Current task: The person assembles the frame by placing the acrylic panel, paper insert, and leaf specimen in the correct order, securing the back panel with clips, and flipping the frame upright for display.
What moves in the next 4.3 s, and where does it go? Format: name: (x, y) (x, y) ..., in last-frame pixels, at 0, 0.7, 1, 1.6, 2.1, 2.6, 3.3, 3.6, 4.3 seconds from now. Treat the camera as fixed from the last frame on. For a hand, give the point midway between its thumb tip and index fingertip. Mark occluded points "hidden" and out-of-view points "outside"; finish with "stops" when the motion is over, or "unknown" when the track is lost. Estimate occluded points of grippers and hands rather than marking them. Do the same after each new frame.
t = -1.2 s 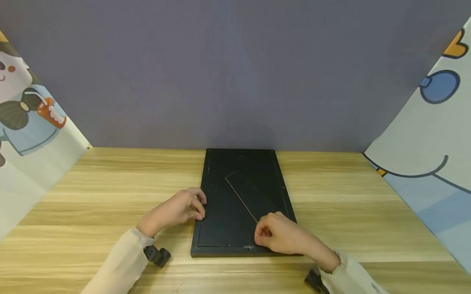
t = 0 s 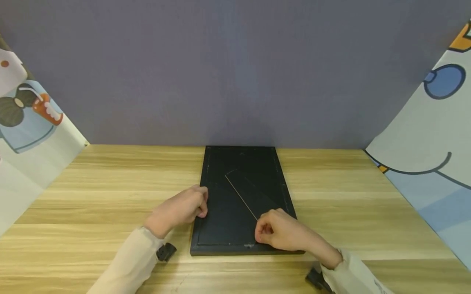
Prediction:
right hand: (259, 242) (293, 216) (294, 212) (290, 204) (291, 218) stops

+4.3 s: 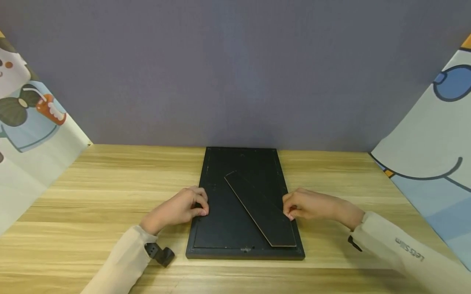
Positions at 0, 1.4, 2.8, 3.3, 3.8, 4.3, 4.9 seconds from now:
left hand: (209, 217) (209, 217) (212, 216) (214, 216) (214, 208) (214, 193) (208, 186)
right hand: (292, 221) (293, 223) (296, 222) (292, 216) (284, 198) (276, 186) (274, 194)

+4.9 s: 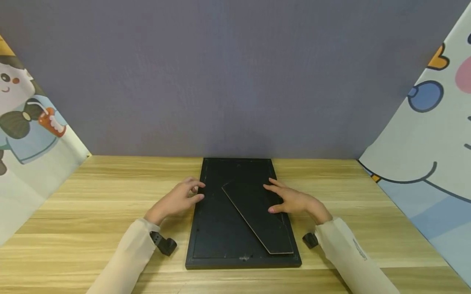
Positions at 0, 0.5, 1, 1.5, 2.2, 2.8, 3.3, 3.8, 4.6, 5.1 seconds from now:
black picture frame with kickstand: (240, 211) (238, 222) stops
left hand: (205, 192) (206, 189) (207, 190) (205, 183) (205, 183) (206, 182) (206, 184) (202, 188) stops
right hand: (268, 199) (268, 208) stops

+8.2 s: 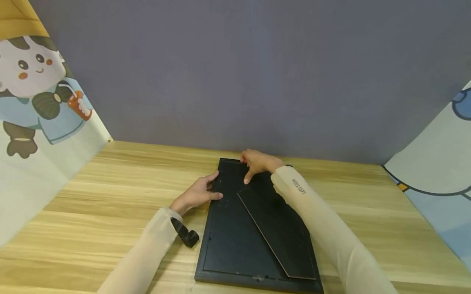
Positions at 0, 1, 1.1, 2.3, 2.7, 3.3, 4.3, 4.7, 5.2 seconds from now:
black picture frame with kickstand: (258, 221) (256, 221) (255, 221) (257, 221) (254, 223) (254, 223) (255, 212) (255, 197) (255, 185)
left hand: (221, 182) (220, 183) (220, 183) (220, 183) (220, 184) (211, 198) (213, 192) (211, 180) (212, 170)
right hand: (244, 173) (244, 173) (244, 173) (260, 164) (294, 190) (298, 207) (298, 191) (299, 179) (300, 172)

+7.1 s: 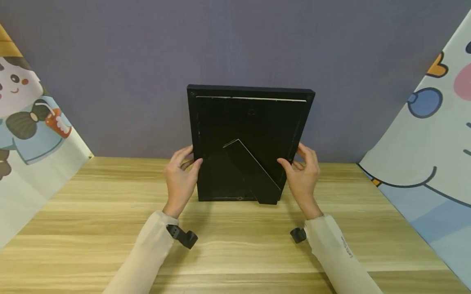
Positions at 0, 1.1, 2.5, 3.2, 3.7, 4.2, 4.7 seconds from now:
left hand: (199, 153) (203, 158) (203, 163) (201, 168) (201, 169) (201, 170) (200, 175)
right hand: (289, 151) (265, 176) (252, 209) (255, 226) (259, 254) (265, 253) (276, 243)

